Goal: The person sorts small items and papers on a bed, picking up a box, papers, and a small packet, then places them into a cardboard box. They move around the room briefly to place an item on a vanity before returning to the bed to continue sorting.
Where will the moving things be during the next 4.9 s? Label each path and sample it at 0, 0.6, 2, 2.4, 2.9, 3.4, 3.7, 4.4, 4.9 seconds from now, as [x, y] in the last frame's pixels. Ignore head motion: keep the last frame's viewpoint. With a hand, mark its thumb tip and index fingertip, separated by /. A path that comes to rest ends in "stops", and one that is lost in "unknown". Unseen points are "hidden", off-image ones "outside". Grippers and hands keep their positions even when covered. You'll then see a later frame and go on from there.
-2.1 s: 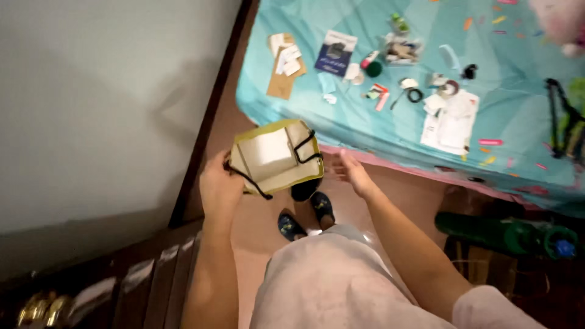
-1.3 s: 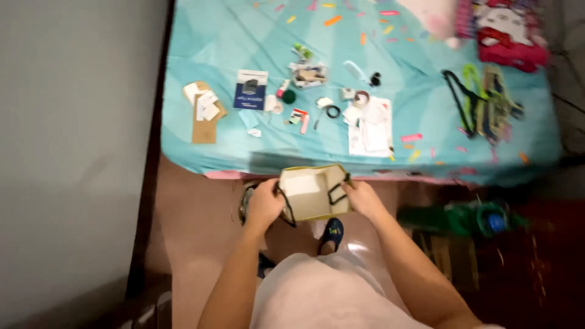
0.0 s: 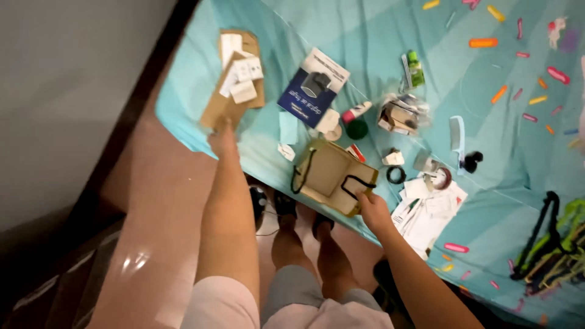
brown envelope: [229, 96] [206, 129] [338, 186] [330, 179] [327, 177] [325, 178] [325, 178] [325, 178] hidden
small folded white paper: [243, 91] [229, 125] [244, 145] stops
long white envelope: [433, 218] [433, 218] [433, 218] [433, 218] [433, 218] [434, 224] [444, 239] [409, 218] [325, 202]
left hand: [228, 117]/[218, 132] [198, 151]/[197, 156] [327, 197]/[321, 189] [322, 196]/[311, 193] [340, 203]/[324, 196] [375, 220]/[363, 208] [419, 255]/[408, 240] [393, 254]/[377, 242] [301, 206]/[292, 189]
right hand: [358, 192]/[355, 196] [360, 203]/[380, 186] [390, 233]/[390, 223] [423, 236]/[430, 238] [418, 229]/[440, 233] [442, 246]/[438, 248] [459, 261]/[456, 261] [404, 254]/[390, 248] [396, 232]/[383, 227]

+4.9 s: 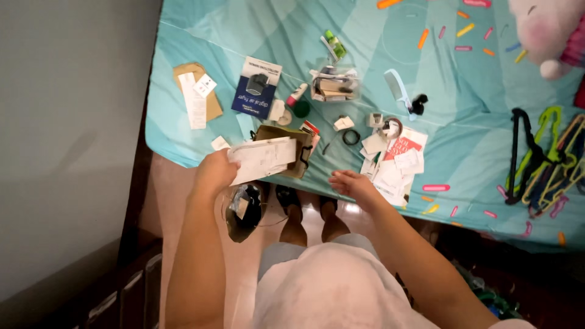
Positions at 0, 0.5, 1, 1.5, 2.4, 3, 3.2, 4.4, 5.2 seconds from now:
long white envelope: [262, 160] [251, 154] [276, 143] [274, 154] stops
bunch of white receipts: [409, 162] [409, 162] [409, 162] [409, 162] [417, 157] [420, 161] [413, 164] [351, 163] [355, 161]
left hand: [237, 164]/[231, 155] [224, 177]/[222, 167] [252, 150]/[219, 115] [259, 156]/[252, 149] [353, 171]/[357, 155] [361, 174]/[363, 161] [361, 175]/[359, 164] [287, 166]/[282, 166] [285, 157]/[282, 153]
right hand: [339, 173]/[333, 174] [305, 164]/[303, 151] [291, 144]/[288, 139] [332, 136]/[334, 120] [397, 161]/[414, 177] [421, 167]/[425, 168] [416, 170]/[417, 167] [358, 163]/[356, 155] [363, 162]/[362, 154]

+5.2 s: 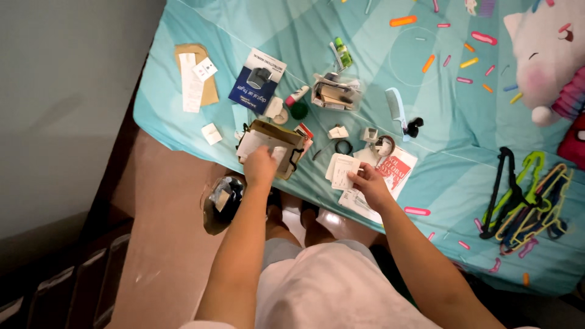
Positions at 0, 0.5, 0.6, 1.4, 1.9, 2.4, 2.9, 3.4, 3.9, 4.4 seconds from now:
bunch of white receipts: [343, 171] [328, 161] [322, 159] [315, 155] [334, 157] [311, 158] [292, 147] hidden hidden hidden
bunch of white paper slips: hidden hidden hidden hidden hidden hidden [380, 184] [382, 186] [395, 192] [384, 187]
left hand: [274, 155]/[270, 151] [326, 173]/[316, 165] [317, 168]/[312, 161] [297, 162]/[292, 159] [274, 156]/[269, 153] [308, 168]/[299, 153] [278, 158]/[267, 148] [316, 165]/[310, 153] [352, 178]/[349, 164] [375, 182]/[374, 177]
right hand: [351, 174]/[351, 165] [334, 166]/[333, 159] [328, 164]/[328, 161] [328, 156]/[320, 152] [350, 160]/[342, 154] [319, 163]/[313, 159] [368, 186]/[371, 187] [374, 186]/[399, 193] [397, 194]/[403, 198] [382, 195]/[381, 184]

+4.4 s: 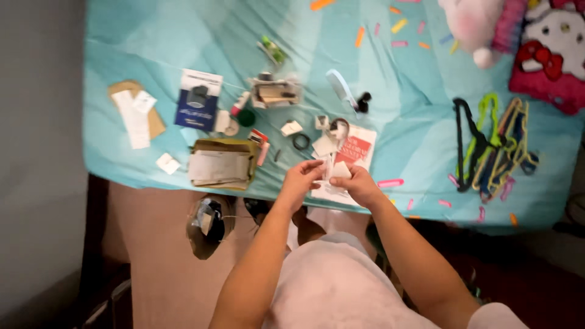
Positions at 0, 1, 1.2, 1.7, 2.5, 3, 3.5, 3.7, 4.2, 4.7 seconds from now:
bunch of white paper slips: [335, 171] [239, 183] [229, 183] [227, 183] [264, 174] [234, 168] [217, 170] [221, 169] [209, 174] hidden
left hand: [322, 169]/[322, 164] [230, 201]/[227, 195] [220, 199]/[215, 193] [209, 195]/[212, 190] [228, 163]/[221, 163] [214, 170]/[215, 168] [196, 167]/[201, 161] [201, 177]/[206, 168] [200, 178]/[196, 171] [230, 168]/[224, 167]
right hand: [334, 179]/[331, 168] [243, 195]/[243, 184] [228, 196]/[227, 185] [228, 197]/[224, 181] [255, 172]/[260, 167] [233, 165]/[235, 169] [226, 188]/[212, 181] [228, 179]/[225, 168] [218, 184]/[222, 167] [319, 172]/[326, 170]

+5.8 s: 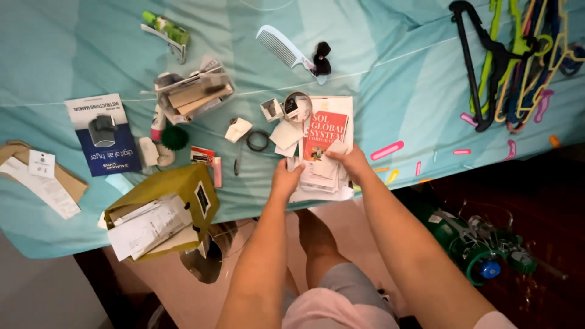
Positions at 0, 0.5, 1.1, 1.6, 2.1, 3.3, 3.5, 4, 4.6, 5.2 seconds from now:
stack of papers with red brochure: [324, 143] [350, 169] [310, 199] [119, 279] [154, 258] [194, 211] [143, 230] [23, 293] [46, 279] [56, 265]
white printed document sheet: [317, 187] [336, 213] [296, 250] [197, 315] [215, 303] [304, 162] [333, 143] [305, 120] stops
left hand: [303, 165]/[292, 159] [302, 152]/[299, 151] [277, 217]/[282, 198] [91, 303]/[79, 283] [107, 309]/[27, 293] [200, 223]/[188, 209] [148, 241]/[137, 228] [18, 295]/[16, 288] [35, 286]/[37, 282] [59, 276]/[54, 277]
right hand: [328, 153]/[332, 142] [361, 177]/[361, 168] [327, 205]/[320, 185] [139, 293]/[135, 263] [189, 252]/[182, 228] [326, 161]/[319, 162] [357, 141]/[361, 136] [138, 247]/[125, 217] [138, 231]/[127, 216] [117, 244]/[138, 228]

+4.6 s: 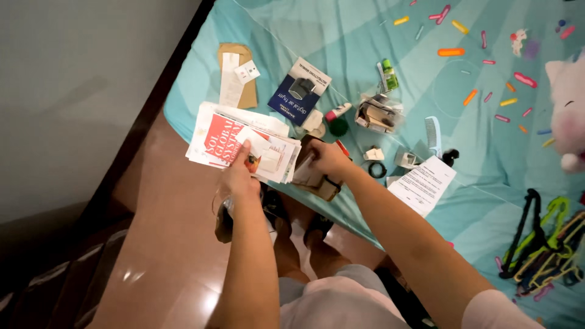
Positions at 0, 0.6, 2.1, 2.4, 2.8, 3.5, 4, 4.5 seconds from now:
stack of papers with red brochure: [242, 144] [265, 143] [306, 155] [299, 157] [303, 160] [303, 160] [303, 160] hidden
blue air fryer manual: [300, 90] [300, 90] [300, 90] [300, 90] [300, 90] [301, 91] [293, 91] [244, 145]
left hand: [249, 144]/[241, 142] [279, 151]/[268, 149] [306, 167]/[291, 157] [291, 165]/[278, 156] [261, 157]/[259, 157] [242, 180]/[238, 178] [278, 114]/[274, 107] [230, 164]/[224, 185]
right hand: [312, 165]/[309, 151] [318, 163]/[326, 164] [312, 167]/[326, 137] [305, 160]/[316, 143] [332, 141]/[336, 140] [311, 97]/[315, 99] [314, 105]/[310, 103] [314, 175]/[298, 163]

